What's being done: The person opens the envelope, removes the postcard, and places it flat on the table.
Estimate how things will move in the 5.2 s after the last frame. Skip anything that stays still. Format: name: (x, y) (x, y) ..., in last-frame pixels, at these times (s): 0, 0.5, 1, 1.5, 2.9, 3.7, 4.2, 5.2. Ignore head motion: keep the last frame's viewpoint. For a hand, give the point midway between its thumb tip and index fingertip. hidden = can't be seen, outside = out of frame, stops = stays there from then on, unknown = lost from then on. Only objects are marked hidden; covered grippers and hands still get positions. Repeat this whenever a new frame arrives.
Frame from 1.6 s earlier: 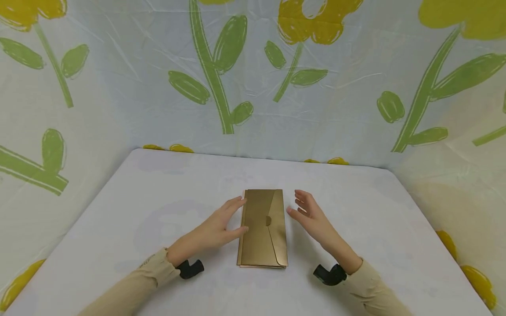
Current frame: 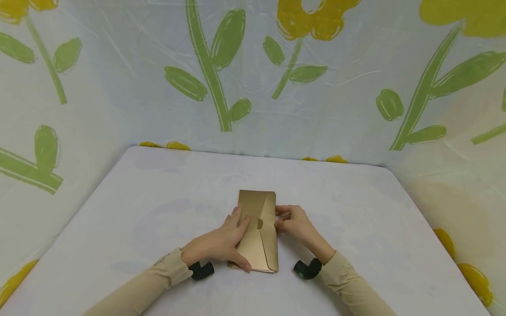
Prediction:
left hand: (252, 242) (250, 244) (248, 246) (252, 249) (253, 248) (254, 247) (255, 250) (254, 254)
right hand: (278, 219) (275, 220) (273, 221) (270, 221) (261, 227) (262, 226) (266, 221) (279, 226)

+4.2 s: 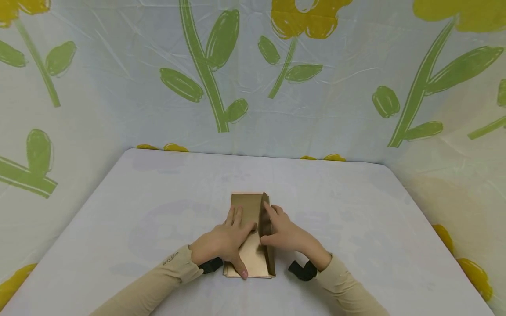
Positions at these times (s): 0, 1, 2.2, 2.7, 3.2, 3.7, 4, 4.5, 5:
left hand: (253, 250) (253, 255) (271, 230) (271, 227) (272, 225) (272, 221) (272, 222) (271, 219) (269, 228)
right hand: (264, 221) (278, 226) (273, 228) (274, 229) (274, 228) (276, 228) stops

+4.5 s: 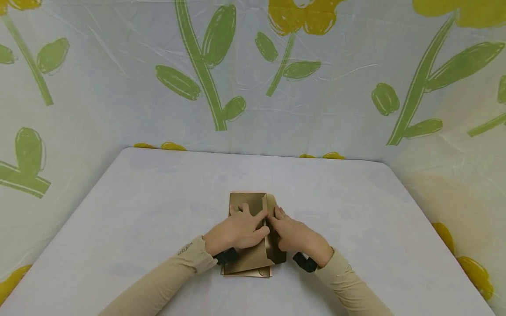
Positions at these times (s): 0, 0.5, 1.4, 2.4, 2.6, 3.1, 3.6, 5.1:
left hand: (269, 218) (267, 226) (267, 228) (271, 231) (269, 235) (271, 236) (270, 237) (266, 240)
right hand: (277, 228) (276, 228) (269, 229) (272, 227) (273, 230) (265, 232) (269, 233) (276, 236)

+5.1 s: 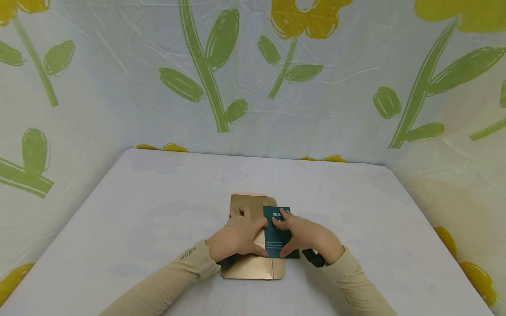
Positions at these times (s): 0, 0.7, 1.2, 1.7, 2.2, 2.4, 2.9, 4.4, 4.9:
dark teal postcard: (280, 232) (283, 233) (288, 233) (288, 234) (290, 233) hidden hidden (311, 235) (318, 236)
left hand: (267, 242) (270, 239) (271, 239) (272, 241) (272, 241) (272, 241) (273, 241) (272, 241) (271, 261)

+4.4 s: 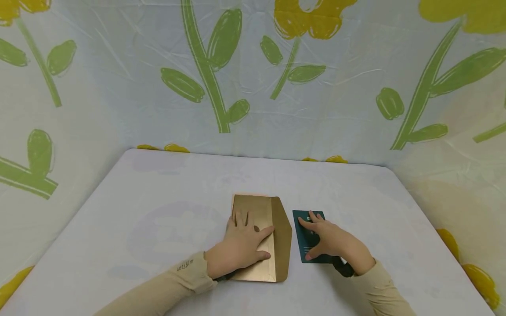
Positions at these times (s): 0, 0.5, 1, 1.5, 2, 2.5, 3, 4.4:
gold envelope: (258, 238) (258, 237) (262, 240) (281, 240) (295, 238) (306, 238) (310, 234) (326, 209)
dark teal postcard: (313, 236) (319, 238) (326, 240) (334, 241) (349, 239) (357, 235) (362, 231) (371, 207)
left hand: (273, 243) (272, 263) (279, 271) (296, 271) (314, 271) (323, 279) (316, 288) (328, 240)
right hand: (303, 240) (309, 242) (315, 244) (323, 244) (339, 242) (348, 241) (349, 252) (365, 220)

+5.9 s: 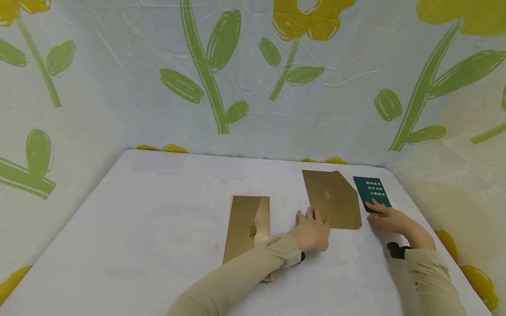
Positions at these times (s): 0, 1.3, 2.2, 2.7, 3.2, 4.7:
gold envelope: (332, 199) (339, 193) stops
dark teal postcard: (373, 195) (379, 189) stops
left hand: (332, 231) (339, 223) (342, 221) (336, 212) (303, 186) (252, 246)
right hand: (370, 212) (377, 205) (382, 204) (384, 191) (361, 169) (257, 239)

